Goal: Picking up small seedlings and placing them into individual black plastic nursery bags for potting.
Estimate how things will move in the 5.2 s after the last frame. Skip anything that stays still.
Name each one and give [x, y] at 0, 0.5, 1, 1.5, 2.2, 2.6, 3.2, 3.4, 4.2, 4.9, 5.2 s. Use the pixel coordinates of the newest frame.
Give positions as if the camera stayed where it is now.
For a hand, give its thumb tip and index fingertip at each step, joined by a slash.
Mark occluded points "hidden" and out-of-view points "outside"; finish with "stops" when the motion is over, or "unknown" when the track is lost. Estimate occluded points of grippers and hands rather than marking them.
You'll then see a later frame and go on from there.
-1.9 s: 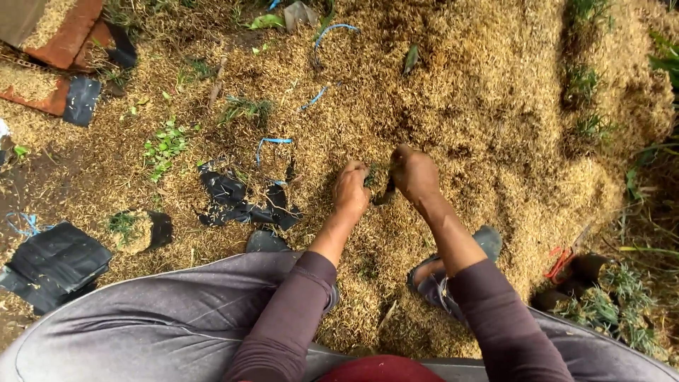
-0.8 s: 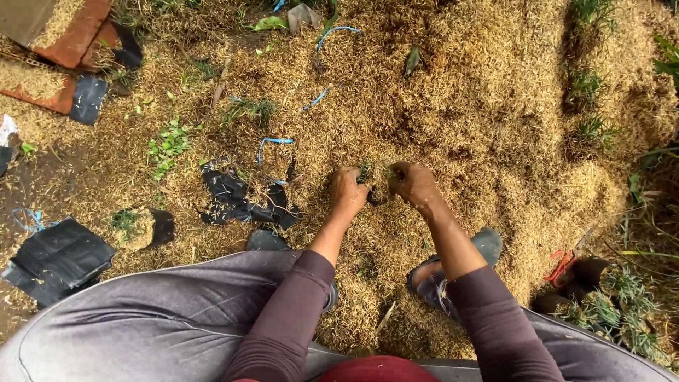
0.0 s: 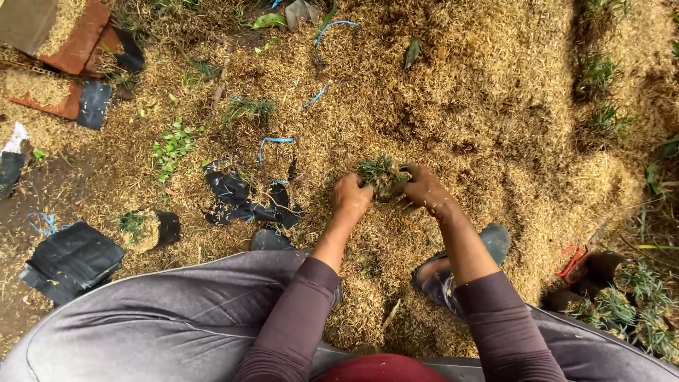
left hand: [370, 191]/[364, 189] [360, 178]/[356, 181] [370, 187]/[367, 190] [369, 190]/[359, 181] [375, 188]/[365, 177] [377, 199]/[368, 190] [373, 193]/[364, 182] [360, 184]/[356, 178] [365, 185]/[358, 185] [372, 204]/[377, 202] [366, 200]/[375, 198]
right hand: [390, 186]/[398, 173] [399, 196]/[392, 163] [391, 222]/[387, 206] [383, 181]/[393, 155] [388, 183]/[387, 156] [383, 190]/[385, 166] [374, 189]/[383, 167] [373, 191]/[380, 166] [377, 186]/[381, 157] [407, 218]/[408, 203] [395, 216]/[395, 197]

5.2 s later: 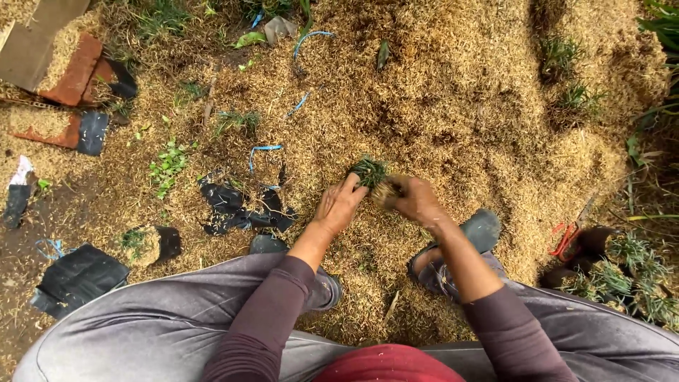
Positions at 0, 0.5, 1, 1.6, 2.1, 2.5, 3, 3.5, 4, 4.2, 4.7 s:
left hand: [358, 195]/[366, 192] [353, 193]/[358, 195] [357, 193]/[360, 195] [348, 185]/[343, 184] [351, 182]/[347, 159] [362, 189]/[372, 174] [366, 189]/[353, 165] [353, 190]/[369, 173] [358, 184]/[343, 147] [360, 185]/[338, 146] [357, 193]/[363, 175]
right hand: [383, 205]/[382, 187] [371, 190]/[381, 157] [362, 182]/[366, 175] [363, 189]/[369, 177] [402, 211]/[400, 194] [392, 171]/[395, 152] [384, 171]/[374, 155] [378, 171]/[373, 163] [358, 167]/[347, 158] [360, 162]/[353, 160] [360, 165]/[357, 156]

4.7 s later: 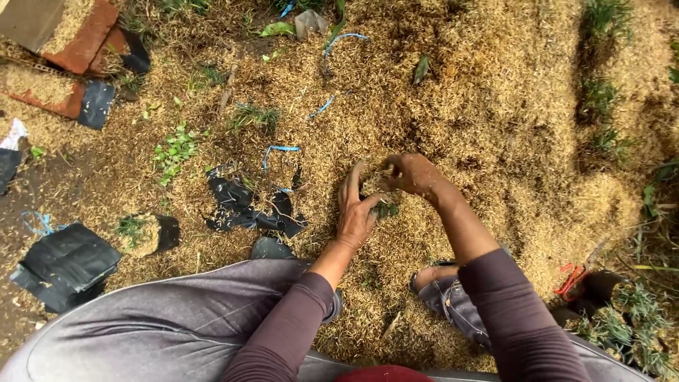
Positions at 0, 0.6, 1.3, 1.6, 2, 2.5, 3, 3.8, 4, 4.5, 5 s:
left hand: [376, 209]/[386, 192] [374, 210]/[383, 200] [393, 200]/[392, 183] [390, 188]/[379, 165] [378, 204]/[380, 187] [380, 198]/[375, 178] [374, 183]/[374, 177] [377, 193]/[377, 176] [378, 184]/[376, 176] [375, 203]/[380, 182] [377, 179]/[369, 169]
right hand: [384, 180]/[381, 170] [373, 178]/[364, 171] [403, 197]/[397, 190] [395, 198]/[395, 188] [398, 191]/[394, 183] [405, 216]/[405, 200] [397, 191]/[392, 172] [392, 183]/[386, 173] [392, 185]/[392, 174] [410, 201]/[407, 187] [394, 186]/[386, 172]

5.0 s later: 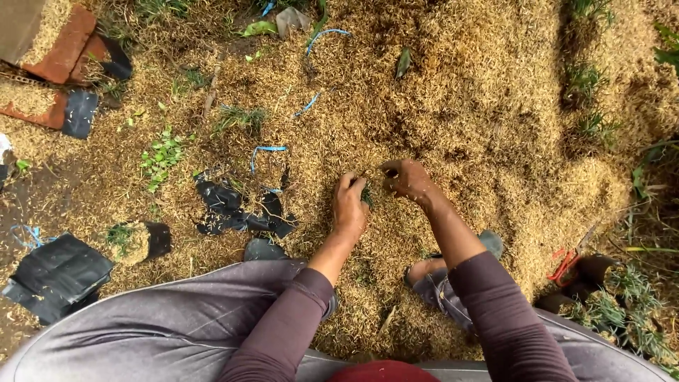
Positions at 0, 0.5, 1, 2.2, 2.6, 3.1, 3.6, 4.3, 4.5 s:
left hand: [365, 178]/[357, 168] [361, 204]/[366, 181] [362, 196]/[346, 181] [366, 201]/[359, 201] [371, 204]/[365, 206] [371, 204]/[365, 213] [367, 209]/[368, 215] [376, 211]/[372, 222] [365, 200]/[359, 202]
right hand: [382, 184]/[374, 170] [376, 179]/[369, 170] [392, 186]/[390, 175] [384, 197]/[386, 180] [379, 205]/[379, 189] [377, 202]/[383, 193] [378, 210]/[380, 187] [382, 201]/[377, 182] [373, 206]/[380, 182]

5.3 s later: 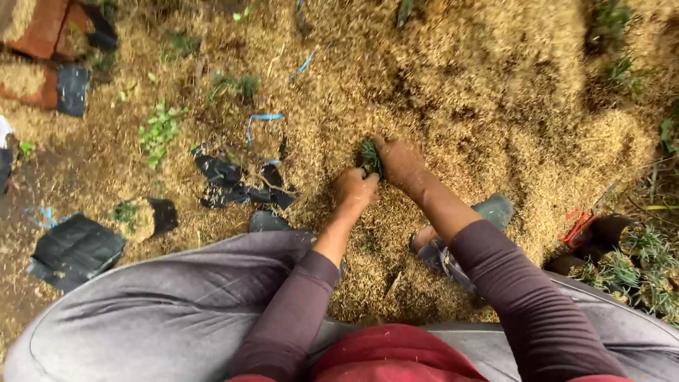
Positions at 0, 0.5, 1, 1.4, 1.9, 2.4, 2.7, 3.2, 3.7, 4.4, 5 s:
seedling in black nursery bag: [372, 159] [388, 159] [383, 170] [385, 170] [381, 175] [379, 173] [381, 172] [379, 169] [386, 176] [389, 166] [393, 165]
left hand: [374, 179]/[369, 182] [382, 173]/[370, 145] [378, 180]/[386, 163] [370, 183]/[384, 164] [371, 193]/[382, 177] [369, 190]/[384, 174] [368, 191]/[382, 177] [367, 190]/[376, 178] [373, 185]/[379, 178] [383, 167]/[383, 142] [400, 160]/[385, 145]
right hand: [374, 153]/[380, 153] [396, 177]/[404, 148] [400, 179]/[395, 162] [396, 175]/[390, 164] [376, 163]/[370, 150] [398, 152]/[385, 131] [401, 169]/[401, 143] [380, 160]/[368, 150] [395, 169]/[394, 158] [409, 154]/[408, 148] [426, 170]/[422, 152]

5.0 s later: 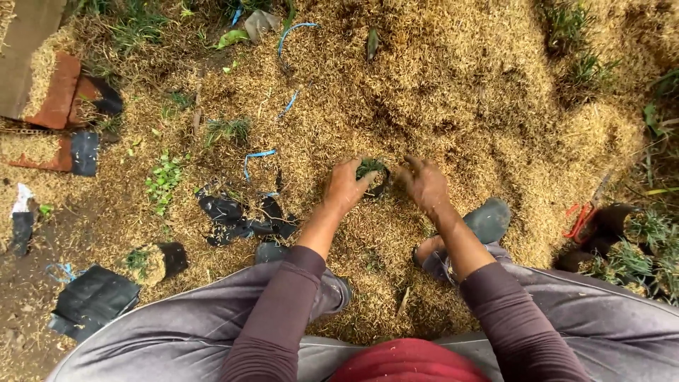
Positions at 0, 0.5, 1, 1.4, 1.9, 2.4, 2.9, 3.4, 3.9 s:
seedling in black nursery bag: [372, 177] [368, 175] [360, 176] [358, 176] [357, 177] [364, 178] [365, 181] [370, 174] [370, 176]
left hand: [377, 172]/[363, 160] [366, 173]/[360, 164] [366, 183]/[344, 184] [351, 187]/[351, 195] [350, 193]/[352, 192] [340, 169]/[339, 170] [354, 175]/[355, 168] [358, 176]/[349, 170] [353, 184]/[351, 179]
right hand: [404, 178]/[399, 161] [391, 166]/[393, 151] [378, 178]/[374, 160] [365, 186]/[361, 159] [359, 195]/[364, 159] [374, 186]/[372, 168] [369, 172]/[365, 163] [377, 190]/[386, 159] [374, 193]/[376, 160]

